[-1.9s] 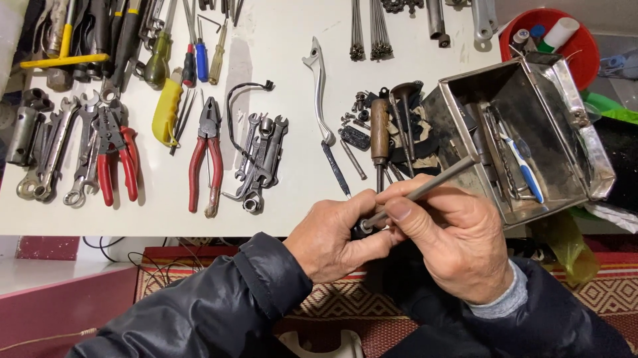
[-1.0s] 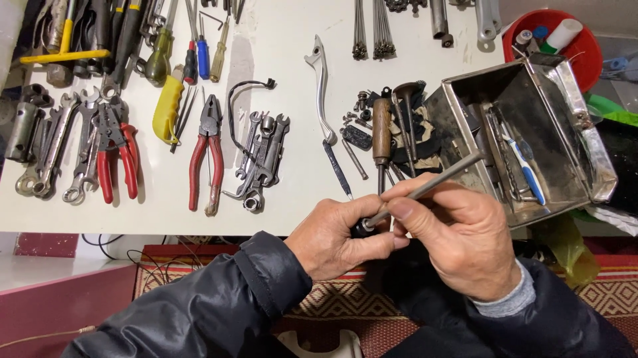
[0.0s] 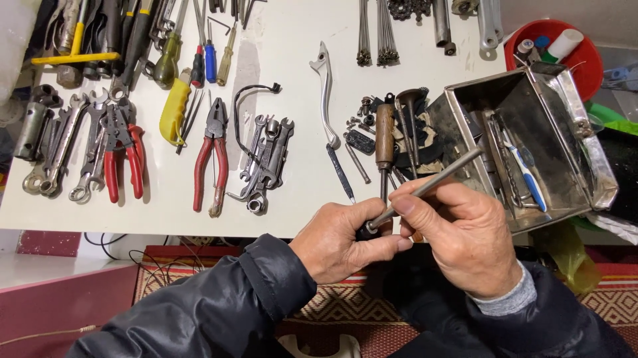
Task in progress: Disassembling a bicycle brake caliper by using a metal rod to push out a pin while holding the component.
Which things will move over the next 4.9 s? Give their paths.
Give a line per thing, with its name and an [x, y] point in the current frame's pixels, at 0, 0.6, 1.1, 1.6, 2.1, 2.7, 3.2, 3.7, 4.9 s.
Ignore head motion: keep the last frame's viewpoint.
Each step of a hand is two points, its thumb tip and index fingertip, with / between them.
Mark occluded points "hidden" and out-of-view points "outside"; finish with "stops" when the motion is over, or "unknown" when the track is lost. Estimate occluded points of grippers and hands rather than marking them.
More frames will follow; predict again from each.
black brake component: [368, 230] [365, 231] [367, 231] [366, 230] [369, 230] [371, 229] [364, 221] [341, 198] [342, 206]
long metal rod: [427, 187] [421, 194] [426, 195] [425, 197] [428, 195] [433, 183] [474, 170] [465, 197] [386, 173]
left hand: [402, 246]/[398, 230] [400, 245]/[401, 228] [397, 242]/[384, 232] [394, 241]/[375, 227] [398, 243]/[387, 228] [394, 249]/[377, 219] [394, 242]/[382, 218] [321, 157]/[332, 164] [332, 188]/[343, 192]
right hand: [400, 200]/[396, 196] [400, 205]/[388, 210] [399, 208]/[388, 208] [397, 209]/[386, 207] [398, 206]/[393, 204] [405, 198]/[399, 194] [455, 173]/[443, 168] [436, 195]/[430, 181] [377, 198]/[366, 175]

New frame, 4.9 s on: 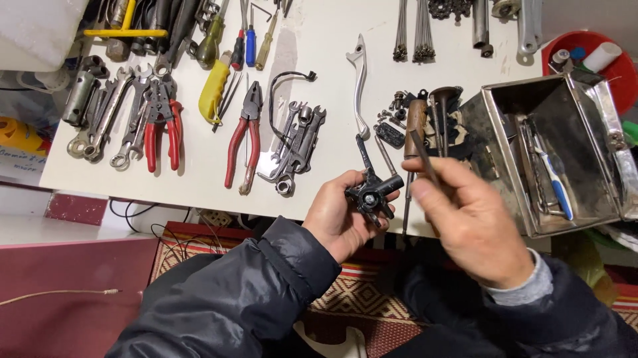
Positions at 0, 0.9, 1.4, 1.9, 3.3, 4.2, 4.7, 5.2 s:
black brake component: [372, 196] [365, 201] [366, 207] [371, 218] [327, 189] [346, 204] stops
long metal rod: [426, 164] [397, 173] [395, 175] [387, 185] [377, 182] [373, 163] stops
left hand: [364, 177]/[374, 183] [369, 228]/[368, 182] [375, 239]/[363, 194] [386, 246]/[359, 209] [354, 203]/[317, 182] [353, 223]/[345, 188] [365, 223]/[350, 184] [364, 220]/[346, 190]
right hand: [415, 187]/[404, 165] [382, 191]/[366, 179] [380, 193]/[364, 182] [382, 201]/[367, 191] [359, 155]/[350, 152] [365, 197]/[357, 181] [364, 193]/[355, 177] [363, 192]/[352, 177]

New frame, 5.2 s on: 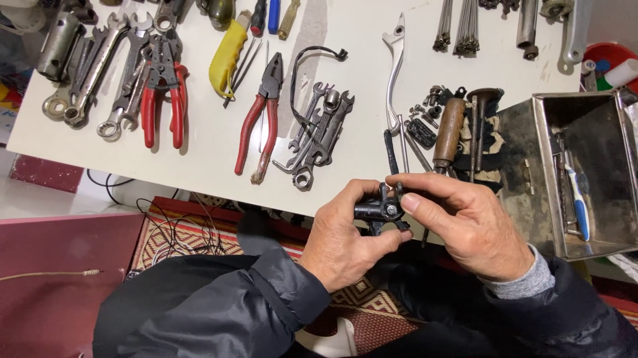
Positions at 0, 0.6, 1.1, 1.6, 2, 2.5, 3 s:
black brake component: [382, 211] [377, 205] [309, 176] [260, 165] [245, 159] [231, 157] [246, 159]
left hand: [406, 232]/[385, 194] [393, 217]/[382, 194] [319, 180]/[319, 149] [267, 166]/[278, 147] [251, 159]/[260, 145] [239, 152]/[251, 149] [251, 148]/[267, 145]
right hand: [408, 200]/[391, 179] [402, 193]/[392, 173] [364, 137]/[358, 120] [268, 83]/[269, 74] [220, 64]/[219, 62] [259, 93]/[248, 81] [281, 195]/[282, 131]

